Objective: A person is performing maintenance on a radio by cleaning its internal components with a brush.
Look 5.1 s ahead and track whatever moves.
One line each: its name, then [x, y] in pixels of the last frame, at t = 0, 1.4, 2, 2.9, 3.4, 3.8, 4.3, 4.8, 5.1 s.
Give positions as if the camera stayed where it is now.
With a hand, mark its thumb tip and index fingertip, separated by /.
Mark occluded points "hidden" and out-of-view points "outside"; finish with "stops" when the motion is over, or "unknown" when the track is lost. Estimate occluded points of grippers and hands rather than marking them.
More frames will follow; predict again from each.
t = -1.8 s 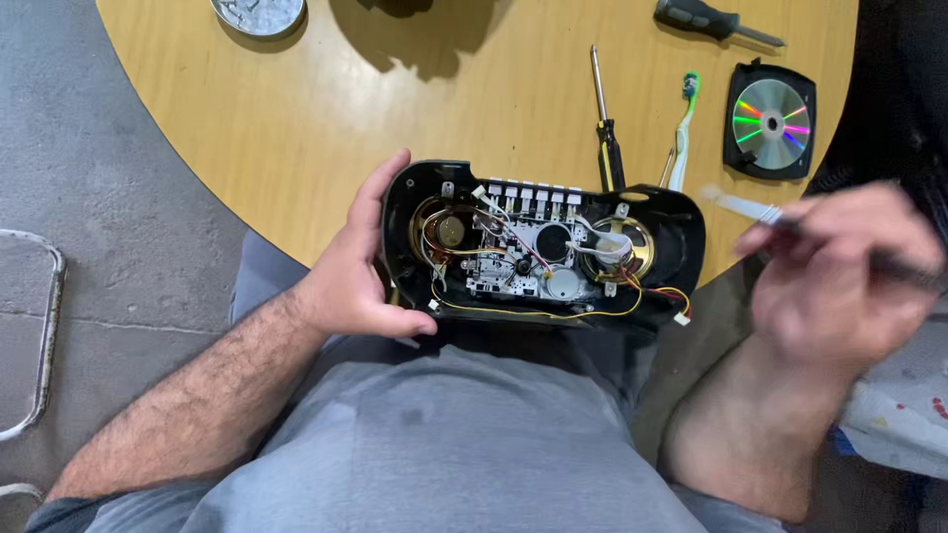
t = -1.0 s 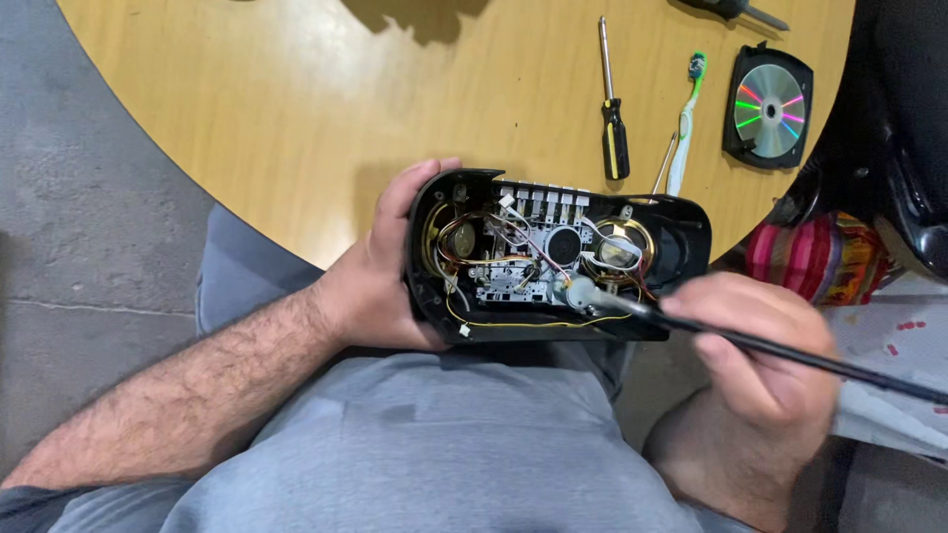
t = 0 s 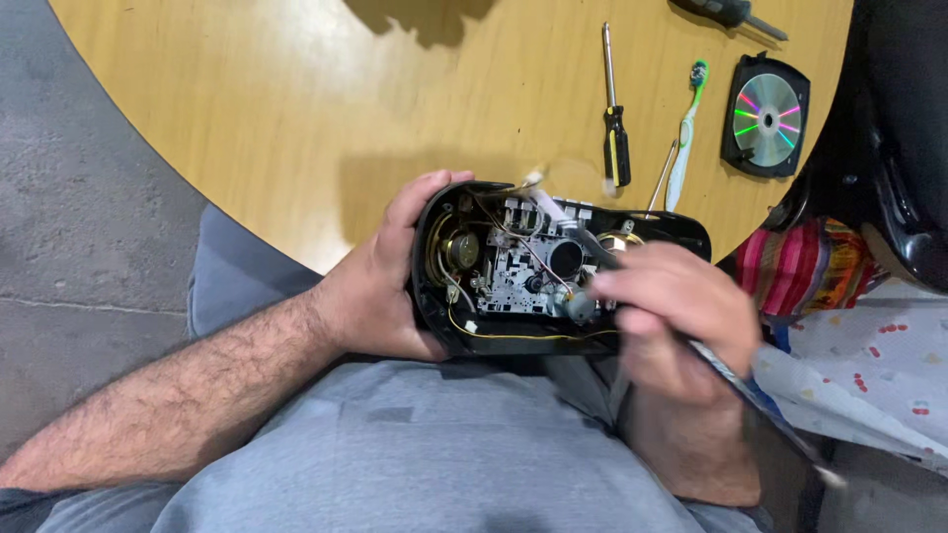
open black radio casing: [555, 269] [537, 286] [558, 299] [548, 292] [538, 283] [539, 283] [531, 286] stops
long black paintbrush: [681, 335] [607, 231] [682, 114] [658, 151] [663, 150] [659, 148] [543, 240] [581, 209] [590, 196]
multicolored wire bundle: [467, 237] [515, 266] [571, 184] [552, 196] [539, 188] [514, 183] stops
left hand: [476, 350]/[440, 177] [470, 358]/[445, 194] [470, 362]/[447, 201] [467, 364]/[448, 202] [465, 353]/[443, 188] [467, 363]/[447, 191] [467, 359]/[447, 192] [468, 371]/[447, 203] [464, 371]/[447, 203]
right hand: [633, 319]/[600, 286] [610, 280]/[576, 267] [656, 148]/[649, 133] [646, 172]/[635, 165] [629, 180]/[639, 166] [620, 170]/[624, 154] [519, 293]/[511, 261] [539, 245]/[558, 251] [538, 235]/[555, 233]

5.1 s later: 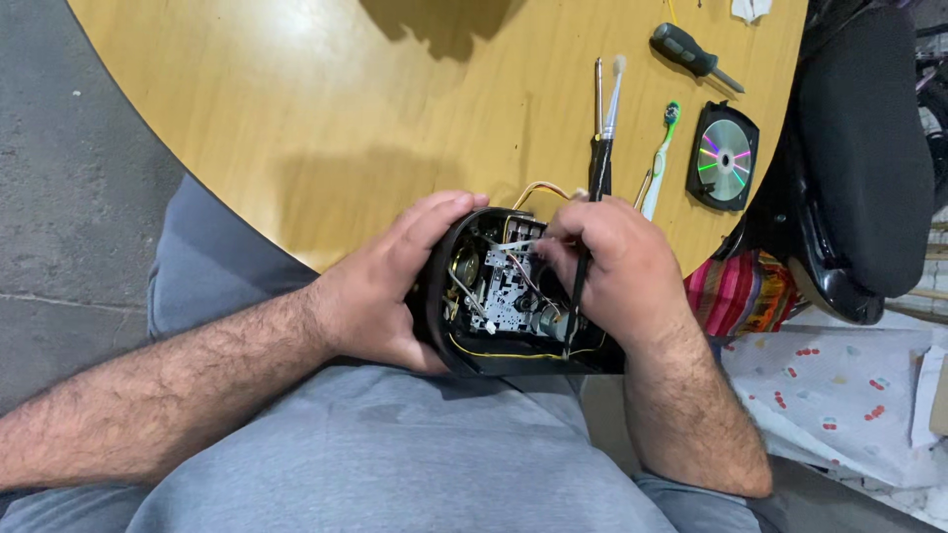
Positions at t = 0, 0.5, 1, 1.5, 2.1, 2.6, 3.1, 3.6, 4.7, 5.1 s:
open black radio casing: [536, 293] [532, 293] [531, 291] [539, 308] [531, 323] [535, 306] [548, 306] [552, 310] [547, 252] [560, 250]
long black paintbrush: [591, 210] [537, 273] [741, 247] [662, 154] [615, 142] [660, 252] [602, 349] [602, 362] [580, 320] [559, 324]
multicolored wire bundle: [539, 187] [539, 187] [539, 187] [539, 187] [516, 243] [473, 164] [444, 133] [418, 166] [530, 191] [532, 200]
left hand: [466, 370]/[468, 205] [463, 370]/[466, 204] [465, 370]/[466, 198] [457, 379]/[457, 219] [441, 291]/[503, 271] [459, 195]/[479, 147] [461, 213]/[470, 202] [446, 217]/[441, 205] [458, 328]/[464, 303] [347, 248]/[364, 176]
right hand: [540, 243]/[556, 242] [509, 317]/[495, 319] [646, 285]/[700, 286] [612, 161]/[634, 150] [569, 153]/[582, 138] [590, 284]/[599, 247] [555, 385]/[560, 364] [559, 381]/[559, 374] [552, 325]/[552, 322] [519, 329]/[531, 314]

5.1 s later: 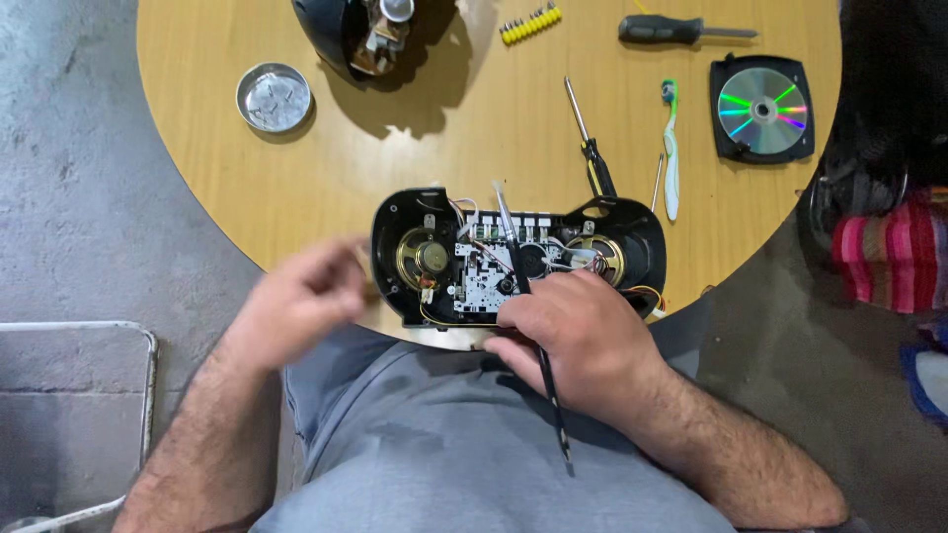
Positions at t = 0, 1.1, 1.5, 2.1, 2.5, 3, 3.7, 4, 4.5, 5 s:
open black radio casing: [515, 259] [512, 255] [510, 275] [527, 284] [524, 299] [519, 283] [497, 279] [478, 284] [495, 281] [497, 285]
long black paintbrush: [533, 326] [638, 317] [651, 314] [634, 297] [636, 310] [675, 356] [576, 310] [584, 303] [578, 305] [562, 324]
left hand: [363, 303]/[371, 246] [395, 223]/[476, 152] [398, 277]/[445, 200] [413, 246]/[451, 207] [414, 346]/[440, 218] [409, 292]/[446, 218] [405, 260]/[428, 181] [395, 282]/[447, 243] [427, 386]/[404, 194] [442, 365]/[422, 214]
right hand: [495, 338]/[502, 322] [580, 340]/[587, 324] [592, 326]/[599, 316] [576, 328]/[590, 296] [573, 341]/[590, 301] [715, 392]/[656, 333] [563, 302]/[552, 308] [549, 303]/[545, 303] [545, 306]/[540, 300] [534, 318]/[530, 308]

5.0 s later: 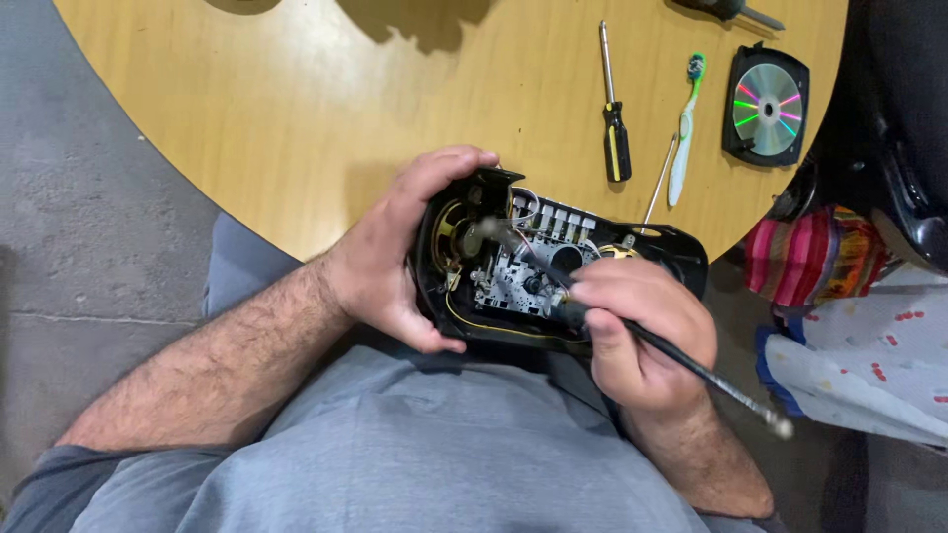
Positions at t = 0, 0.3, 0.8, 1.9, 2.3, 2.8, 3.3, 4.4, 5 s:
open black radio casing: [551, 266] [560, 269] [563, 266] [551, 260] [550, 260] [553, 259] [551, 259] [566, 257] [578, 253]
long black paintbrush: [622, 321] [618, 334] [628, 336] [594, 318] [586, 316] [610, 324] [604, 320] [614, 308] [623, 288]
left hand: [464, 347]/[472, 163] [458, 342]/[465, 162] [466, 341]/[469, 181] [460, 343]/[440, 146] [461, 342]/[449, 153] [462, 342]/[449, 156] [460, 346]/[448, 159] [454, 338]/[453, 151] [458, 325]/[449, 138]
right hand: [595, 312]/[578, 295] [584, 320]/[569, 296] [578, 326]/[556, 328] [565, 319]/[539, 310] [562, 316]/[537, 304] [583, 319]/[554, 316] [583, 323]/[551, 303] [562, 295]/[542, 293] [581, 272]/[566, 264]

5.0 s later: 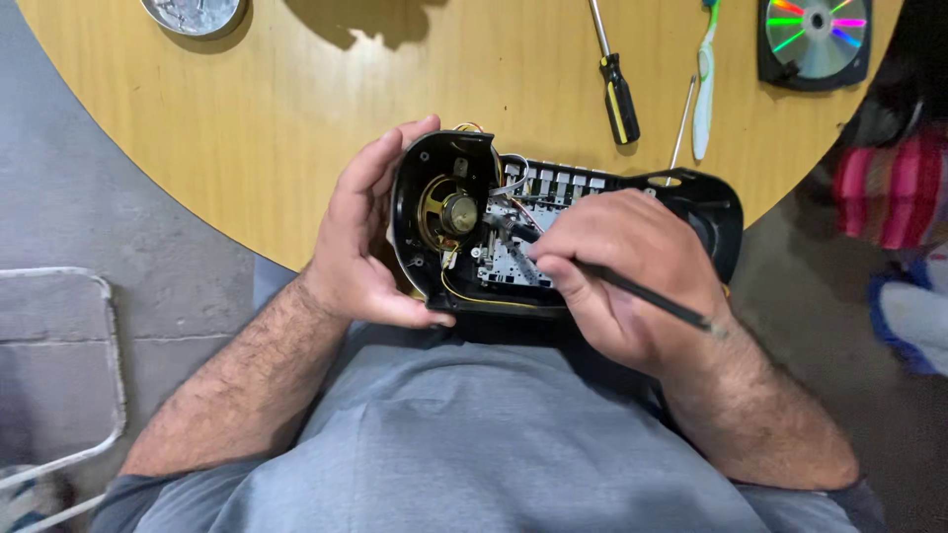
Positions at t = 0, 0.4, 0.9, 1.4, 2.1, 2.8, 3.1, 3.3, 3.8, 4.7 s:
open black radio casing: [560, 237] [569, 233] [575, 232] [581, 240] [554, 240] [505, 251] [500, 260] [508, 257] [507, 256] [486, 264]
long black paintbrush: [600, 272] [616, 248] [723, 258] [647, 293] [696, 321] [584, 337] [643, 318] [651, 329] [667, 319] [523, 232]
left hand: [446, 326]/[396, 138] [444, 318]/[397, 130] [443, 313]/[392, 128] [444, 323]/[395, 141] [445, 349]/[382, 169] [445, 365]/[391, 199] [443, 347]/[407, 233] [452, 341]/[412, 228] [448, 349]/[408, 227] [443, 357]/[401, 236]
right hand: [547, 262]/[536, 253] [553, 242]/[551, 246] [652, 251]/[629, 243] [591, 290]/[566, 272] [625, 315]/[611, 322] [533, 333]/[535, 324] [594, 307]/[586, 294] [624, 326]/[610, 306] [775, 407]/[732, 362] [504, 284]/[528, 231]

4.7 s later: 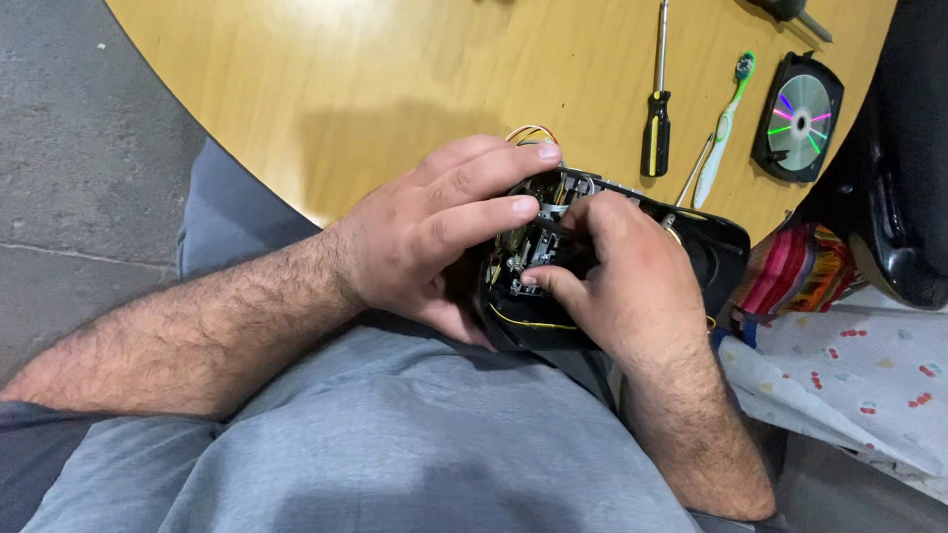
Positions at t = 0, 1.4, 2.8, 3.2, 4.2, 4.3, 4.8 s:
open black radio casing: [604, 264] [619, 264] [624, 272] [621, 279] [626, 254] stops
long black paintbrush: [566, 232] [780, 403] [748, 397] [788, 386] [807, 413] [771, 396] [688, 370]
left hand: [505, 346]/[529, 210] [503, 319]/[534, 188] [499, 325]/[532, 202] [491, 330]/[522, 249] [483, 314]/[507, 255] [486, 313]/[508, 258] [485, 310]/[515, 250]
right hand: [529, 279]/[572, 233] [732, 388]/[692, 362] [700, 381]/[665, 365] [720, 361]/[702, 361] [750, 388]/[713, 367] [716, 373]/[689, 356] [647, 337]/[637, 337]

